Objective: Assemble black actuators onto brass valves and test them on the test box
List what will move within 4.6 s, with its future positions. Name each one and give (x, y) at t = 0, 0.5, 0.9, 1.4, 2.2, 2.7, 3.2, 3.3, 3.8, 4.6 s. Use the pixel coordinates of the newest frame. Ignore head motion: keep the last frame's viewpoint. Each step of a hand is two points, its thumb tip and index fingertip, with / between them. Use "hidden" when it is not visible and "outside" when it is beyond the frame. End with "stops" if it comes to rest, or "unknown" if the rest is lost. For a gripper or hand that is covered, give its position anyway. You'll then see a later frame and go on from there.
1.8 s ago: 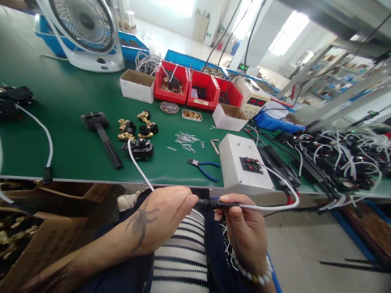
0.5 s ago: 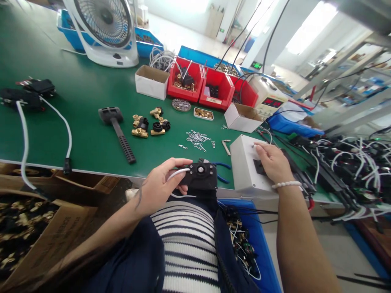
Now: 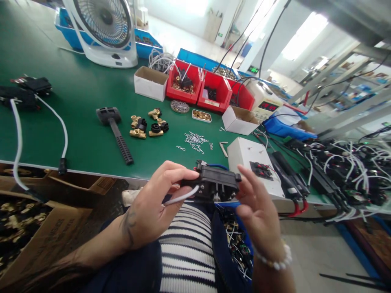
black actuator with white cable: (214, 182) (221, 200) (221, 204) (222, 209) (217, 203) (208, 192) (220, 200) (220, 201) (201, 173) (186, 163)
left hand: (186, 191)/(200, 176) (195, 205)/(194, 191) (192, 207)/(192, 197) (192, 206)/(193, 198) (193, 201)/(191, 191) (193, 201)/(193, 185) (193, 207)/(198, 195) (195, 207)/(197, 196) (189, 177)/(185, 170) (151, 137)/(146, 130)
right hand: (239, 194)/(241, 164) (228, 208)/(240, 191) (228, 210)/(242, 194) (231, 211)/(244, 197) (231, 212)/(241, 197) (213, 206)/(214, 194) (224, 205)/(229, 191) (224, 205)/(231, 193) (200, 189)/(202, 175) (189, 189)/(189, 180)

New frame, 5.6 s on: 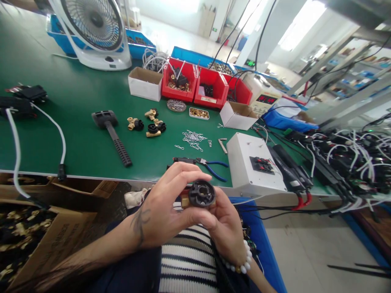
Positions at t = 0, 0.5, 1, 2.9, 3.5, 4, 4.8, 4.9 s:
black actuator with white cable: (185, 161) (191, 164) (179, 157) (205, 170) (204, 174) (205, 175) (176, 161) (177, 161)
brass valve with black collar: (199, 195) (219, 190) (212, 196) (205, 196) (200, 203) (203, 205) (178, 171) (177, 171)
left hand: (219, 220)/(211, 181) (200, 165)/(189, 153) (175, 143)/(184, 145) (210, 206)/(202, 164) (210, 209)/(198, 164) (212, 214)/(200, 168) (184, 177)/(174, 155) (185, 177)/(175, 155)
right hand: (197, 212)/(197, 190) (218, 201)/(223, 178) (208, 212)/(214, 180) (243, 157)/(216, 153) (246, 137)/(247, 139) (238, 173)/(212, 161) (197, 149)/(199, 150) (198, 148)/(199, 150)

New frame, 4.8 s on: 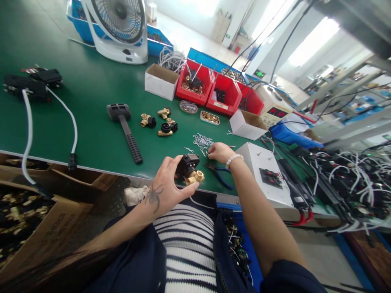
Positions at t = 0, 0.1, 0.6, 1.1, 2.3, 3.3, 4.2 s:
black actuator with white cable: (189, 164) (189, 165) (196, 170) (205, 177) (193, 167) stops
brass valve with black collar: (195, 177) (195, 177) (202, 189) (212, 209) (198, 181) (197, 184) (197, 185)
blue-handled pliers: (218, 173) (218, 173) (218, 173) hidden (215, 175) (238, 168) (321, 163)
small metal retaining clip: (208, 154) (208, 153) (218, 172) (211, 187) (198, 172) (196, 174) (197, 175)
left hand: (196, 182)/(186, 158) (196, 182)/(187, 158) (202, 194)/(193, 159) (210, 215)/(203, 165) (200, 186)/(195, 158) (198, 189)/(196, 159) (198, 190)/(197, 160)
right hand: (205, 153)/(207, 154) (206, 153)/(208, 154) (222, 166)/(217, 166) (222, 183)/(214, 184) (217, 181)/(216, 170) (235, 174)/(234, 168) (255, 166)/(260, 162)

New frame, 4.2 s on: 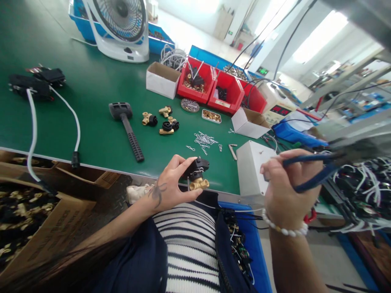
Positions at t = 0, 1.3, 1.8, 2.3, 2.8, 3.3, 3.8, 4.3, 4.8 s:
black actuator with white cable: (196, 167) (197, 168) (197, 168) (198, 168) (196, 171) (200, 156) (193, 162) stops
brass valve with black collar: (199, 183) (199, 184) (199, 184) (200, 184) (200, 189) (199, 181) (199, 175) stops
blue-handled pliers: (327, 161) (241, 169) (269, 167) (219, 168) (218, 170) stops
dark gray mallet: (126, 126) (126, 126) (126, 126) (126, 126) (126, 126) (123, 120) (172, 99) (246, 164) (313, 147)
left hand: (199, 188)/(199, 159) (199, 189)/(200, 159) (200, 189)/(200, 159) (200, 189)/(199, 159) (200, 192)/(203, 162) (195, 171)/(194, 153) (199, 179)/(195, 153) stops
right hand: (257, 164)/(263, 160) (239, 173)/(239, 170) (240, 171)/(239, 167) (212, 171)/(217, 166) (206, 174)/(201, 182) (128, 147)/(138, 136) (199, 152)/(195, 155) (265, 195)/(264, 213) (287, 188)/(273, 214)

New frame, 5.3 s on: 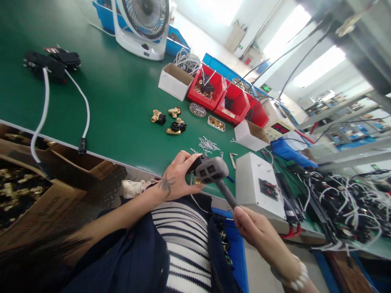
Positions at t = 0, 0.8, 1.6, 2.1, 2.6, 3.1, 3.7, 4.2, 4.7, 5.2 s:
black actuator with white cable: (195, 166) (200, 165) (201, 166) (198, 167) (202, 166) (205, 165) (203, 168) (205, 167) (204, 167) (202, 165)
brass valve with black collar: (199, 181) (204, 178) (205, 178) (202, 182) (205, 180) (207, 181) (205, 183) (208, 182) (207, 181) (205, 182)
dark gray mallet: (220, 182) (244, 173) (288, 168) (223, 179) (250, 175) (244, 159) (209, 158) (261, 147) (297, 174) (227, 183)
left hand: (203, 181)/(203, 155) (203, 183)/(204, 156) (205, 184)/(205, 157) (204, 184)/(205, 158) (204, 183)/(204, 157) (206, 185)/(200, 173) (207, 188)/(201, 177) (206, 186)/(201, 174) stops
right hand: (249, 207)/(252, 232) (257, 199)/(258, 225) (268, 196)/(264, 226) (247, 202)/(254, 227) (254, 198)/(258, 226) (232, 193)/(228, 183) (208, 187)/(206, 174) (258, 180)/(239, 184) (277, 200)/(264, 219) (249, 206)/(258, 229)

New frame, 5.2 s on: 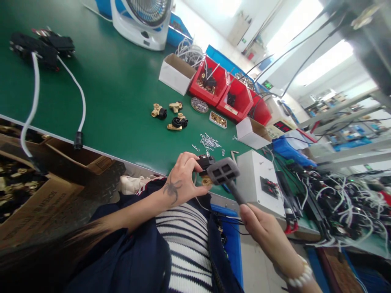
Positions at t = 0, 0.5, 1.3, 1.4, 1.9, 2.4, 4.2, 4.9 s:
black actuator with white cable: (205, 163) (207, 163) (206, 163) (202, 162) (206, 161) (201, 162) hidden (250, 194)
brass valve with black collar: (206, 181) (209, 178) (208, 178) (205, 179) (208, 177) (205, 179) hidden (244, 225)
dark gray mallet: (230, 182) (276, 173) (271, 172) (228, 181) (272, 172) (226, 179) (125, 117) (125, 117)
left hand: (207, 183)/(201, 172) (208, 183)/(201, 173) (206, 182)/(200, 172) (206, 182)/(199, 172) (206, 182)/(199, 172) (207, 180)/(199, 171) (213, 171)/(207, 163) (236, 207)/(242, 209)
right hand: (252, 206)/(260, 229) (269, 199)/(267, 222) (257, 198)/(259, 220) (245, 202)/(254, 221) (256, 196)/(260, 219) (243, 199)/(253, 218) (186, 154)/(191, 132) (258, 210)/(259, 179)

